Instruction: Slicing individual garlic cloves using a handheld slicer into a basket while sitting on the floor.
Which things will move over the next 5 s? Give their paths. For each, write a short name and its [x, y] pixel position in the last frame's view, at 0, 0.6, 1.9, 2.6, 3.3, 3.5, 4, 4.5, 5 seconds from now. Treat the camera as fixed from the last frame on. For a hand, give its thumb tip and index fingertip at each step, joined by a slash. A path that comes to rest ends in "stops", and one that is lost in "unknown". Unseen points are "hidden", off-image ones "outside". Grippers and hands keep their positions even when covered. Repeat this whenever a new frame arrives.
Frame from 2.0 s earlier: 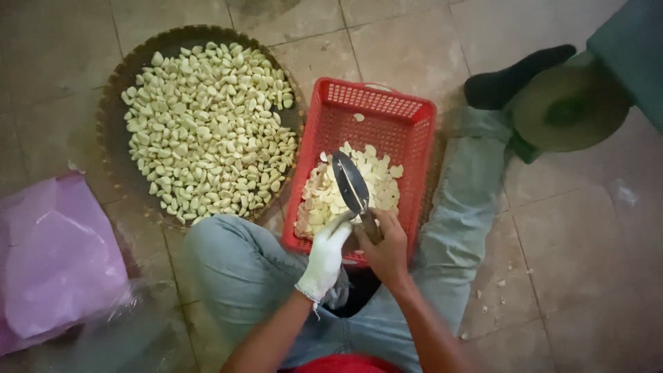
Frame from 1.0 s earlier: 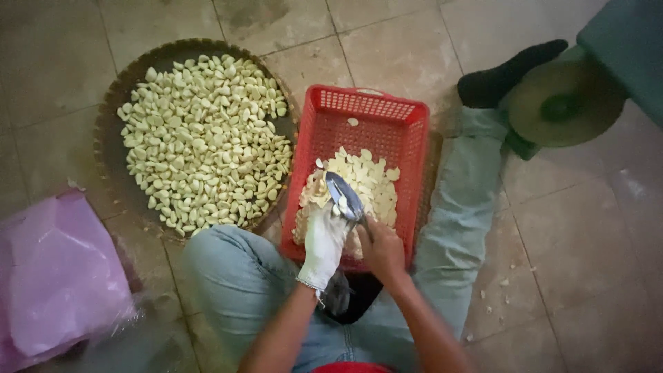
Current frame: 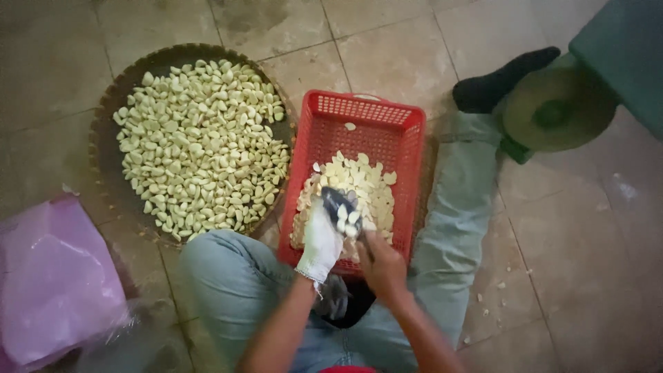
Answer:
handheld slicer with dark oval blade: [348, 219] [364, 199] [367, 199] [368, 201] [360, 200] [361, 201] [350, 208] [343, 224] [351, 205]
peeled garlic clove: hidden hidden hidden [250, 182] [350, 228] [339, 220] [337, 213] [333, 227] [341, 211]
left hand: [316, 187]/[341, 196] [360, 215]/[343, 187] [256, 184]/[250, 188] [250, 183]/[251, 180] [352, 232]/[356, 219] [331, 219]/[339, 209] [312, 206]/[334, 198] [312, 198]/[321, 193] [322, 205]/[336, 195]
right hand: [356, 246]/[363, 231] [372, 227]/[380, 210] [376, 227]/[384, 211] [374, 233]/[384, 214] [357, 237]/[369, 214] [363, 232]/[373, 216] [356, 235]/[363, 219] [349, 253]/[356, 236] [359, 231]/[365, 220]

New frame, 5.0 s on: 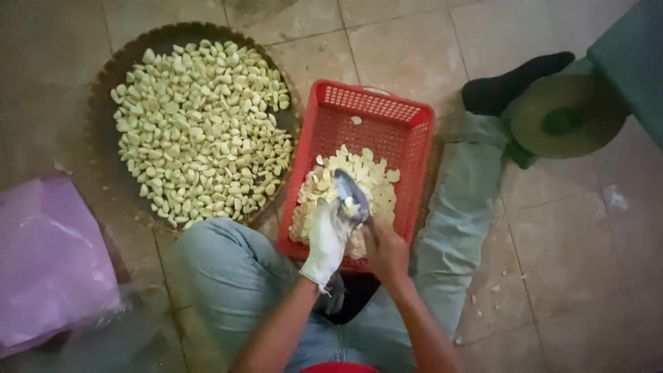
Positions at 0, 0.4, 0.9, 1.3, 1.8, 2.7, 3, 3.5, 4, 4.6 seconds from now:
handheld slicer with dark oval blade: [356, 204] [360, 201] [362, 202] [361, 203] [372, 196] [377, 197] [378, 199] [379, 202] [354, 198] [355, 202]
peeled garlic clove: hidden hidden hidden hidden hidden hidden hidden hidden [327, 222] [350, 227]
left hand: [327, 203]/[342, 192] [328, 199]/[344, 189] [325, 191]/[349, 186] [318, 190]/[351, 193] [382, 215]/[377, 184] [241, 172]/[239, 174] [247, 171]/[243, 174] [239, 171]/[238, 173] [321, 231]/[325, 214] [355, 229]/[357, 219]
right hand: [362, 232]/[369, 220] [365, 227]/[372, 216] [366, 228]/[376, 218] [367, 230]/[375, 214] [379, 227]/[388, 211] [387, 227]/[396, 210] [386, 226]/[394, 212] [387, 232]/[396, 215] [344, 234]/[354, 225] [361, 237]/[367, 219]

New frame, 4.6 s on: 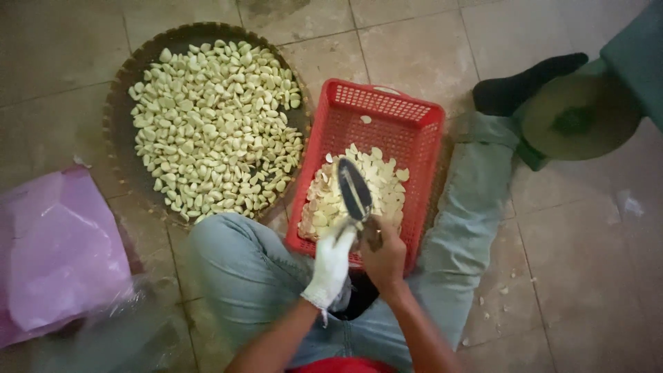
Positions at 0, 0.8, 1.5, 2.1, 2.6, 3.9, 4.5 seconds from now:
handheld slicer with dark oval blade: [358, 201] [352, 221] [342, 214] [347, 214] [356, 197] [367, 196] [377, 199]
peeled garlic clove: [353, 225] [342, 217] [333, 211] [338, 214] [347, 200] [356, 200] hidden
left hand: [358, 226]/[360, 217] [323, 210]/[342, 199] [325, 195]/[335, 201] [313, 192]/[334, 189] [319, 192]/[340, 187] [324, 192]/[350, 191] [351, 228]/[355, 210]
right hand: [364, 236]/[371, 218] [363, 248]/[373, 231] [350, 238]/[358, 224] [354, 239]/[363, 225] [363, 222]/[371, 208] [376, 221]/[382, 217] [389, 225]/[394, 212]

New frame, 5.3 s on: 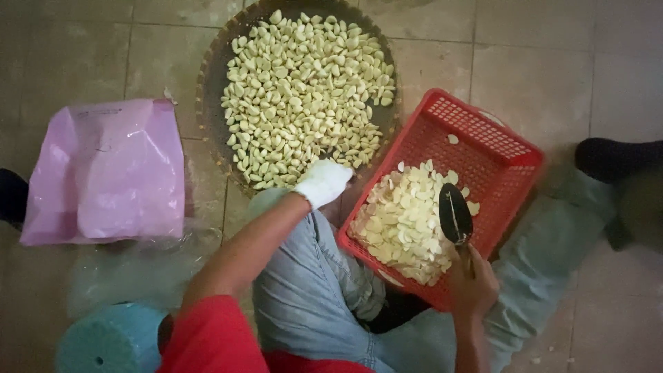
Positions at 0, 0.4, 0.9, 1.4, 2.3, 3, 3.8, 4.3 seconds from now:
handheld slicer with dark oval blade: [457, 225] [459, 227] [452, 227] [446, 220] [428, 245] [433, 229] [440, 220] [426, 232]
peeled garlic clove: hidden hidden [382, 197] [431, 251] [412, 232] [427, 231] [436, 220] [430, 230]
left hand: [347, 186]/[340, 180] [347, 178]/[340, 179] [376, 205]/[380, 192] [435, 264]/[431, 247] [390, 219]/[413, 217] [416, 207]/[431, 209] [423, 210]/[435, 208] [415, 196]/[436, 205]
right hand: [459, 256]/[471, 246] [457, 259]/[473, 248] [445, 261]/[454, 249] [432, 261]/[451, 248] [437, 277]/[449, 264] [432, 258]/[443, 248] [438, 246]/[449, 238] [424, 263]/[435, 252]

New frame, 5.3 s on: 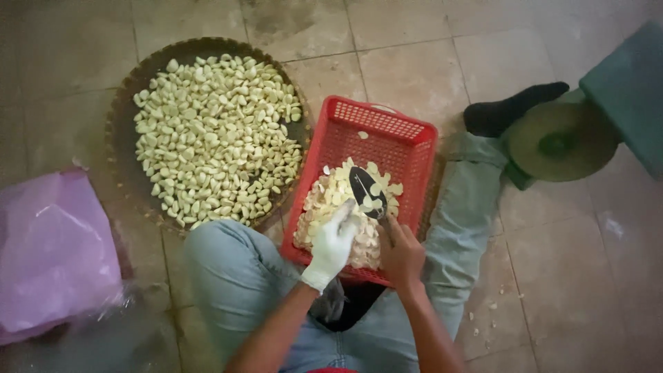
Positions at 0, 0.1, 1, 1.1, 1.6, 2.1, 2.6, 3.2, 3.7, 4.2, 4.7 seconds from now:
handheld slicer with dark oval blade: [372, 202] [368, 205] [388, 203] [386, 203] [383, 207] [366, 207] [367, 210] [342, 240] [350, 235] [364, 216] [361, 222]
peeled garlic clove: hidden hidden hidden hidden hidden [292, 208] [350, 240] [329, 229] [339, 234] [354, 220] [353, 223]
left hand: [358, 223]/[354, 203] [367, 217]/[358, 193] [266, 183]/[266, 180] [214, 150]/[221, 150] [199, 129]/[195, 127] [291, 216]/[295, 208] [344, 247]/[347, 236] [304, 206]/[335, 200] [321, 191]/[335, 194] [327, 197]/[347, 198] [335, 202]/[344, 199]
right hand: [376, 227]/[388, 215] [374, 230]/[384, 215] [393, 233]/[401, 220] [390, 234]/[398, 222] [385, 239]/[393, 229] [365, 243]/[372, 228] [362, 249]/[370, 231] [355, 270]/[359, 252] [356, 264]/[364, 248] [370, 242]/[379, 231] [364, 249]/[373, 236]

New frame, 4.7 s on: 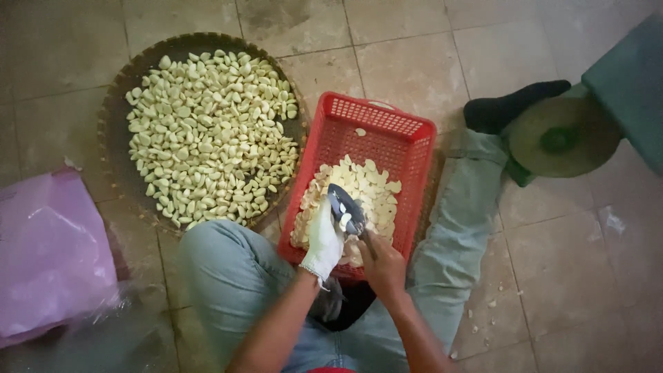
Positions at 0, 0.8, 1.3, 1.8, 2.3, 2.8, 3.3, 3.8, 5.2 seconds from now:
handheld slicer with dark oval blade: [351, 218] [346, 222] [351, 215] [369, 200] [379, 203] [381, 203] [370, 203] [364, 213] [348, 217]
peeled garlic clove: hidden hidden hidden hidden hidden hidden [224, 163] [347, 244] [339, 217]
left hand: [324, 198]/[333, 194] [315, 185]/[334, 189] [317, 189]/[337, 187] [345, 219]/[343, 202] [316, 230]/[314, 220] [193, 147]/[192, 148] [226, 171]/[228, 163] [343, 257]/[348, 235] [314, 203]/[338, 197]
right hand: [356, 245]/[364, 231] [353, 250]/[361, 235] [358, 242]/[366, 226] [372, 229]/[384, 213] [389, 237]/[392, 220] [387, 234]/[395, 218] [373, 237]/[380, 222] [358, 250]/[361, 233] [354, 242]/[361, 228]

